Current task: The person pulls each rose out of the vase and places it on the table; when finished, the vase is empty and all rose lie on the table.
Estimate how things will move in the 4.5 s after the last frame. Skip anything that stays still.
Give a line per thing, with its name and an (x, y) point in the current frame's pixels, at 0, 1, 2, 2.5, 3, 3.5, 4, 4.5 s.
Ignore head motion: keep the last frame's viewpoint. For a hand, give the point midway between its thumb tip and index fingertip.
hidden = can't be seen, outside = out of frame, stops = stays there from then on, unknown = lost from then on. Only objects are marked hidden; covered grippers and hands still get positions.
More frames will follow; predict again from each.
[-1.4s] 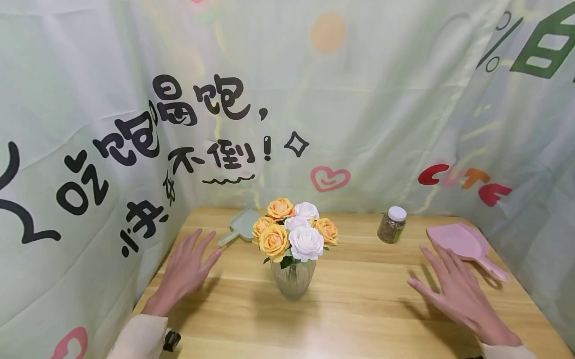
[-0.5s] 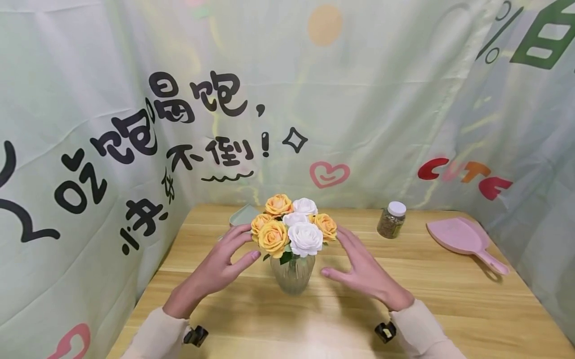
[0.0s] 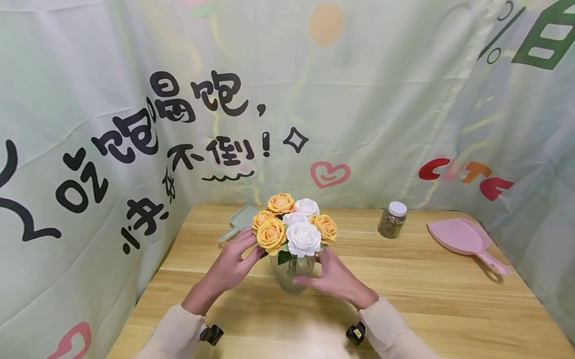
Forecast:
orange rose: (261, 220) hidden hidden (230, 186) (224, 185) stops
orange rose: (270, 234) (218, 184) (247, 192) (245, 184) (242, 178) (251, 172) (253, 169) (260, 166)
left hand: (272, 242) (239, 195) (263, 206) (263, 200) (259, 203) (254, 204) (261, 204) (259, 196)

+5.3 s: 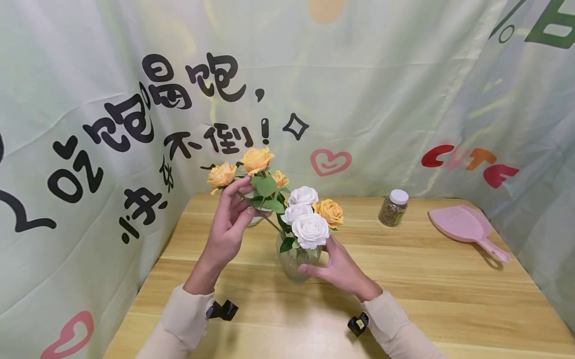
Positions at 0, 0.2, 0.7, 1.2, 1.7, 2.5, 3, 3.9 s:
orange rose: (221, 177) (215, 172) (187, 158) (126, 136) (157, 168) (190, 237) stops
orange rose: (257, 161) (256, 165) (247, 193) stops
left hand: (255, 193) (248, 188) (227, 184) (179, 166) (178, 196) (195, 260) (194, 258) (250, 241)

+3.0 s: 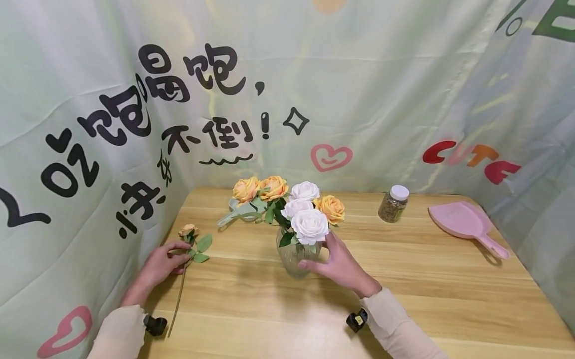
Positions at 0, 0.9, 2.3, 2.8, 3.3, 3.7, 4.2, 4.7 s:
orange rose: (245, 189) (245, 189) (192, 170) (128, 145) (222, 201) (239, 231) (238, 232) hidden
left hand: (193, 254) (249, 237) (239, 202) (185, 181) (227, 236) (239, 257) (237, 259) (264, 228)

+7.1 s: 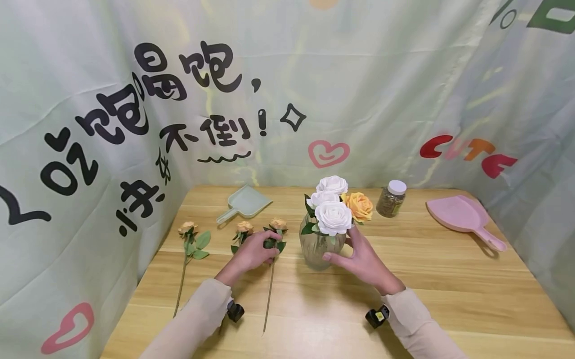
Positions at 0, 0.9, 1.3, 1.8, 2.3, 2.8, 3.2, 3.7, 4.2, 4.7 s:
orange rose: (358, 206) (358, 206) (358, 206) (355, 203) (409, 161) (493, 144) (387, 212) (359, 231) (354, 234) (354, 234)
white rose: (333, 218) (333, 218) (333, 218) (333, 218) (333, 218) (333, 218) (333, 218) (333, 218) (333, 218) (318, 220)
left hand: (285, 245) (317, 229) stops
right hand: (335, 233) (334, 234) (348, 225) (347, 223) (387, 183) (462, 171) (389, 231) (364, 248) (370, 224) (333, 244)

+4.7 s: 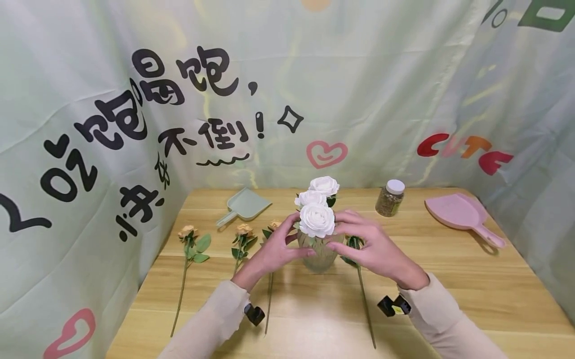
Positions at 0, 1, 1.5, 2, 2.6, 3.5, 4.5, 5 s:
white rose: (316, 220) (451, 133) (442, 169) (395, 228) (384, 234) hidden hidden hidden
white rose: (323, 186) (323, 186) (323, 186) (323, 186) (323, 186) (323, 186) (322, 186) (348, 165)
right hand: (332, 244) (414, 169) (435, 198) (399, 248) (390, 252) (356, 212) (329, 217) (345, 192)

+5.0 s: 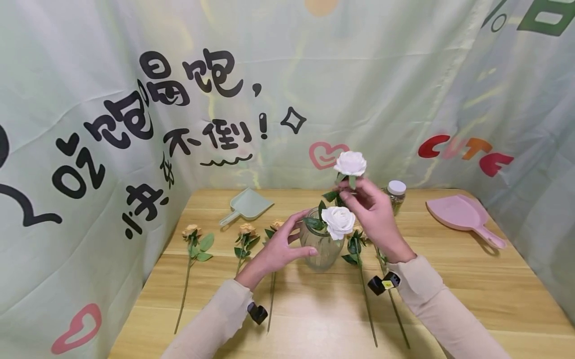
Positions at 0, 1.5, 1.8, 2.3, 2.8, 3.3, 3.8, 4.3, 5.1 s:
white rose: (350, 165) (449, 195) (438, 215) (409, 230) stops
white rose: (338, 221) (338, 221) (338, 221) (338, 221) (338, 221) (338, 221) (338, 221) (331, 222) (393, 170)
right hand: (347, 192) (450, 219) (440, 236) (416, 246) (417, 246) (411, 222) (348, 233) (332, 236) (370, 195)

